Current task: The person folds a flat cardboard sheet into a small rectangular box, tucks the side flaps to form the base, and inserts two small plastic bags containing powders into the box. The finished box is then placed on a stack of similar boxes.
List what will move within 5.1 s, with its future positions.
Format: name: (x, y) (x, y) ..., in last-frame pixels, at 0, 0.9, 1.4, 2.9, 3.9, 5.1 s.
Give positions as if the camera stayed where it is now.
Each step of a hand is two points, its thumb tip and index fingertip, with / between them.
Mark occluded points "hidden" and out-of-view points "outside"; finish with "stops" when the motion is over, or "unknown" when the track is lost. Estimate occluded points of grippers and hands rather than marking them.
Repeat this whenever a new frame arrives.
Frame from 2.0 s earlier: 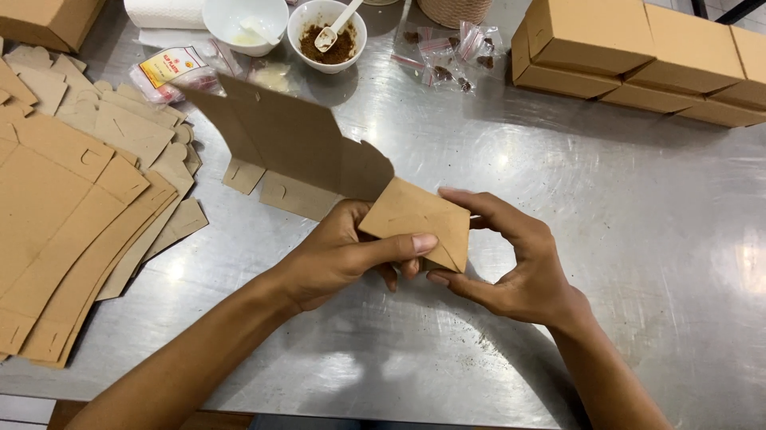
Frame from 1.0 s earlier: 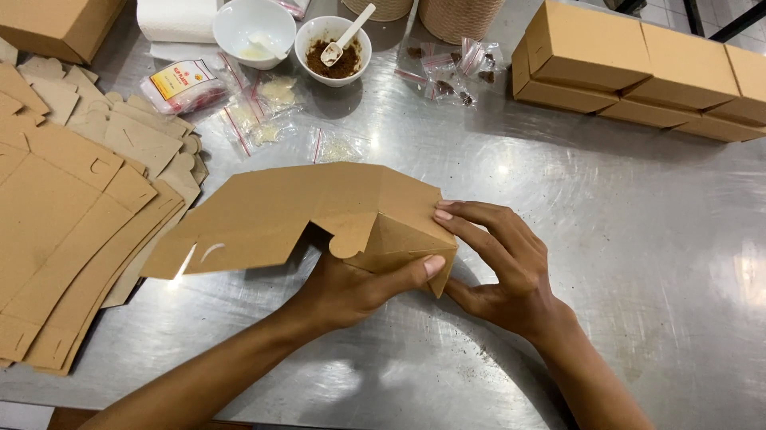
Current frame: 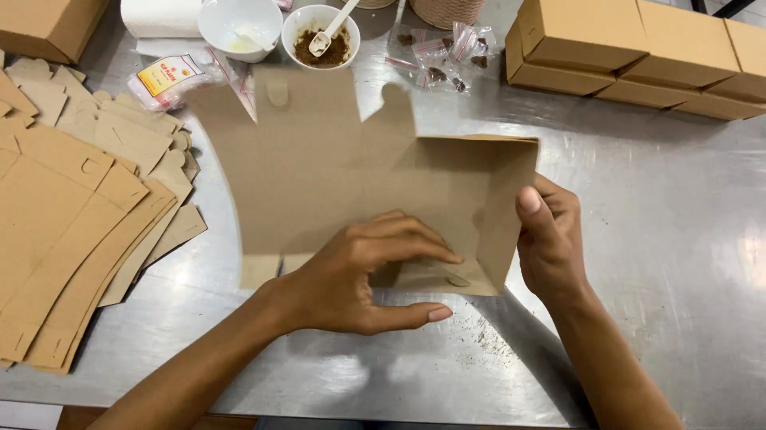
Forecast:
folding kraft cardboard box: (383, 197) (372, 212) (378, 207) (372, 196) (380, 191) (425, 148)
left hand: (448, 316)/(461, 263) (411, 216)/(411, 209) (427, 225)/(421, 219) (420, 222)/(409, 210) (427, 260)/(439, 252) (397, 240)/(417, 237)
right hand: (523, 192)/(506, 214) (425, 256)/(437, 242) (448, 239)/(459, 245) (435, 223)/(437, 214) (492, 160)/(450, 161) (535, 180)/(513, 136)

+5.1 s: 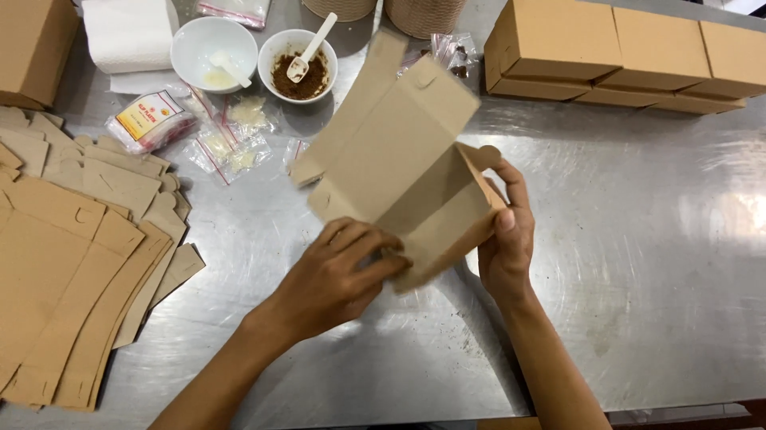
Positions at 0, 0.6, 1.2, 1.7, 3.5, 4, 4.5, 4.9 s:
folding kraft cardboard box: (407, 179) (344, 231) (350, 216) (353, 225) (336, 222) (315, 176) (338, 177) (349, 190)
left hand: (385, 267)/(403, 266) (399, 290)/(404, 231) (373, 277)/(391, 255) (325, 250)/(328, 230) (382, 254)/(363, 235) (379, 245)/(359, 260) (385, 244)/(365, 244) (361, 250)/(370, 253)
right hand: (509, 214)/(491, 159) (405, 314)/(440, 241) (430, 265)/(412, 253) (427, 242)/(432, 243) (501, 395)/(496, 417) unknown

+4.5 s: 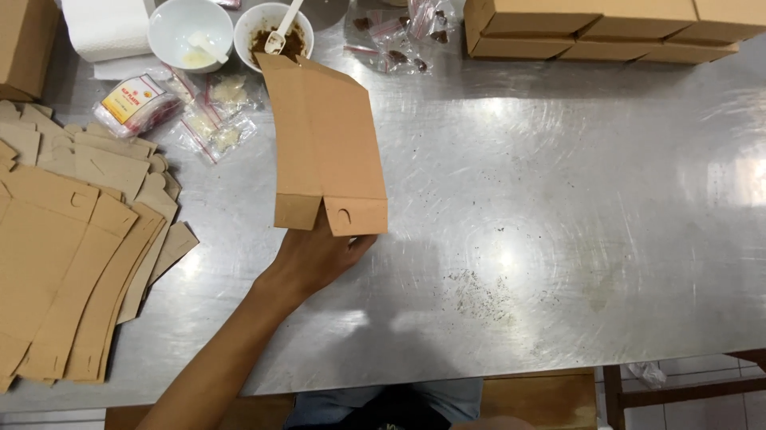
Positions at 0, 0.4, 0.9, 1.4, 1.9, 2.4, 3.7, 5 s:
folding kraft cardboard box: (329, 149) (337, 155) (351, 144) (349, 131) (347, 129) (331, 128) (326, 139) (303, 165)
left hand: (380, 214)/(360, 216) (356, 220)/(364, 221) (378, 245)/(359, 199) (356, 190)/(355, 185) (360, 190)/(352, 183) (364, 194)/(359, 188) (373, 202)/(366, 195) (375, 210)/(366, 197)
right hand: outside (340, 292)/(333, 224) (418, 179)/(419, 175) (421, 177)/(423, 174) (389, 198)/(391, 192) (381, 192)/(384, 186) (380, 195)/(389, 188) (381, 196)/(380, 189)

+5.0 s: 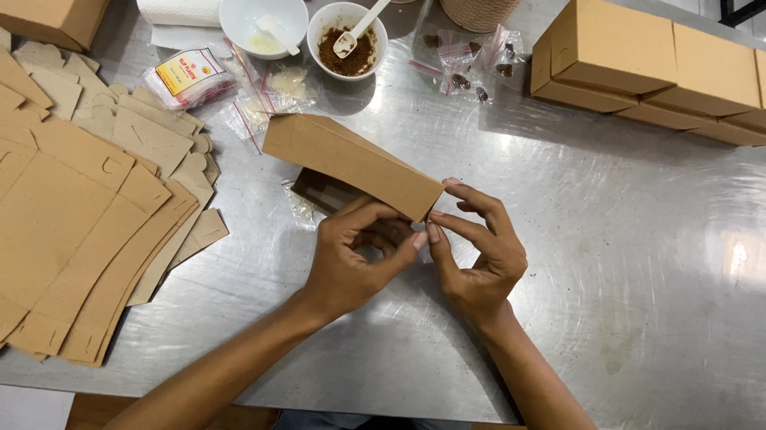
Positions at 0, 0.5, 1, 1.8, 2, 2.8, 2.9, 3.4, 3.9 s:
folding kraft cardboard box: (356, 177) (360, 174) (372, 166) (478, 168) (475, 190) (481, 202) stops
left hand: (423, 237)/(414, 221) (426, 235)/(414, 224) (421, 229)/(413, 230) (373, 177)/(344, 129) (390, 201)/(370, 142) (398, 212)/(397, 198) (404, 222)/(404, 208) (411, 228)/(413, 216) (413, 227)/(416, 214)
right hand: (429, 223)/(430, 215) (421, 227)/(454, 197) (416, 228)/(445, 204) (566, 189)/(587, 148) (566, 188)/(582, 141) (432, 243)/(434, 229) (435, 240)/(438, 230) (442, 225)/(450, 224) (432, 229)/(444, 221)

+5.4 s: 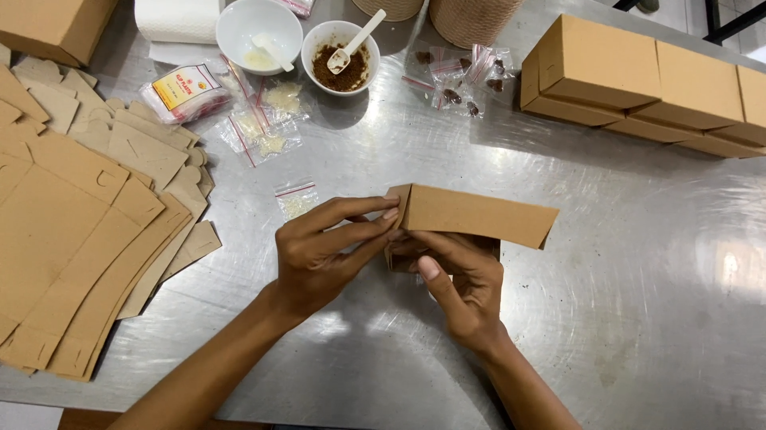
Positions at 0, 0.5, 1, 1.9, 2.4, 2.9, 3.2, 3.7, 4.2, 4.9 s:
folding kraft cardboard box: (461, 227) (428, 227) (429, 246) (417, 226) (419, 218) (417, 220) (416, 218) (423, 221) (420, 219) (417, 224)
small zip bag of white powder: (297, 201) (297, 201) (297, 201) (295, 203) (295, 204) (315, 205) (359, 211) (381, 250) (363, 245) (363, 245)
left hand: (396, 225)/(400, 220) (362, 212)/(348, 214) (386, 236)/(366, 217) (364, 190)/(369, 169) (308, 214)/(298, 180) (318, 197)/(318, 193) (350, 205)/(358, 192) (392, 246)/(390, 239) (390, 216)/(366, 168) (376, 208)/(357, 151)
right hand: (419, 257)/(403, 229) (355, 293)/(352, 275) (369, 293)/(330, 295) (368, 301)/(329, 296) (364, 304)/(334, 290) (352, 302)/(337, 291) (349, 308)/(331, 293) (356, 312)/(345, 299) (352, 312)/(341, 302) (456, 182)/(450, 179)

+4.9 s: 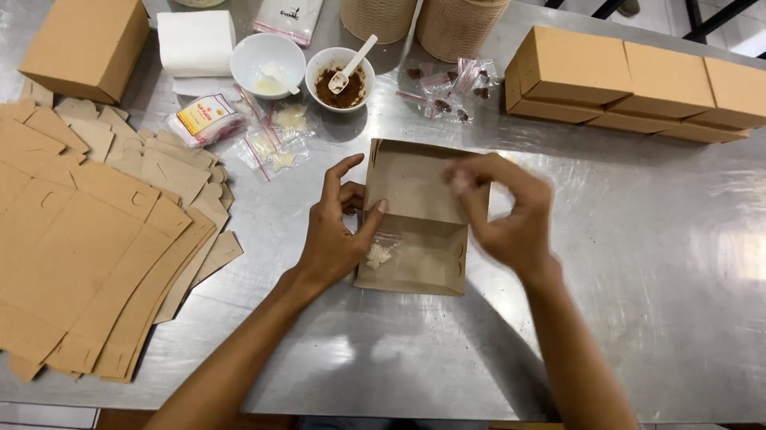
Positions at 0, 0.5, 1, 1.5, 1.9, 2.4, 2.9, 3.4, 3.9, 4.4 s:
folding kraft cardboard box: (419, 219) (414, 218) (402, 197) (405, 201) (406, 198) (408, 197) (405, 194) (414, 208) (444, 168) (428, 174)
small zip bag of brown powder: (437, 105) (437, 107) (467, 79) (490, 112) (403, 242) (401, 232) (400, 238) (403, 211) stops
left hand: (381, 207)/(360, 158) (371, 202)/(358, 156) (360, 186)/(344, 141) (363, 189)/(343, 143) (362, 189)/(338, 144) (364, 189)/(342, 142) (360, 186)/(341, 139) (365, 188)/(361, 142) (411, 258)/(360, 152) (418, 252)/(358, 150)
right hand: (449, 175)/(443, 173) (444, 114)/(454, 107) (469, 83)/(474, 79) (488, 133)/(496, 123) (408, 251)/(413, 235) (417, 242)/(393, 248) (400, 248)/(387, 225) (481, 204)/(482, 144) (502, 185)/(524, 163) (464, 237)/(526, 189)

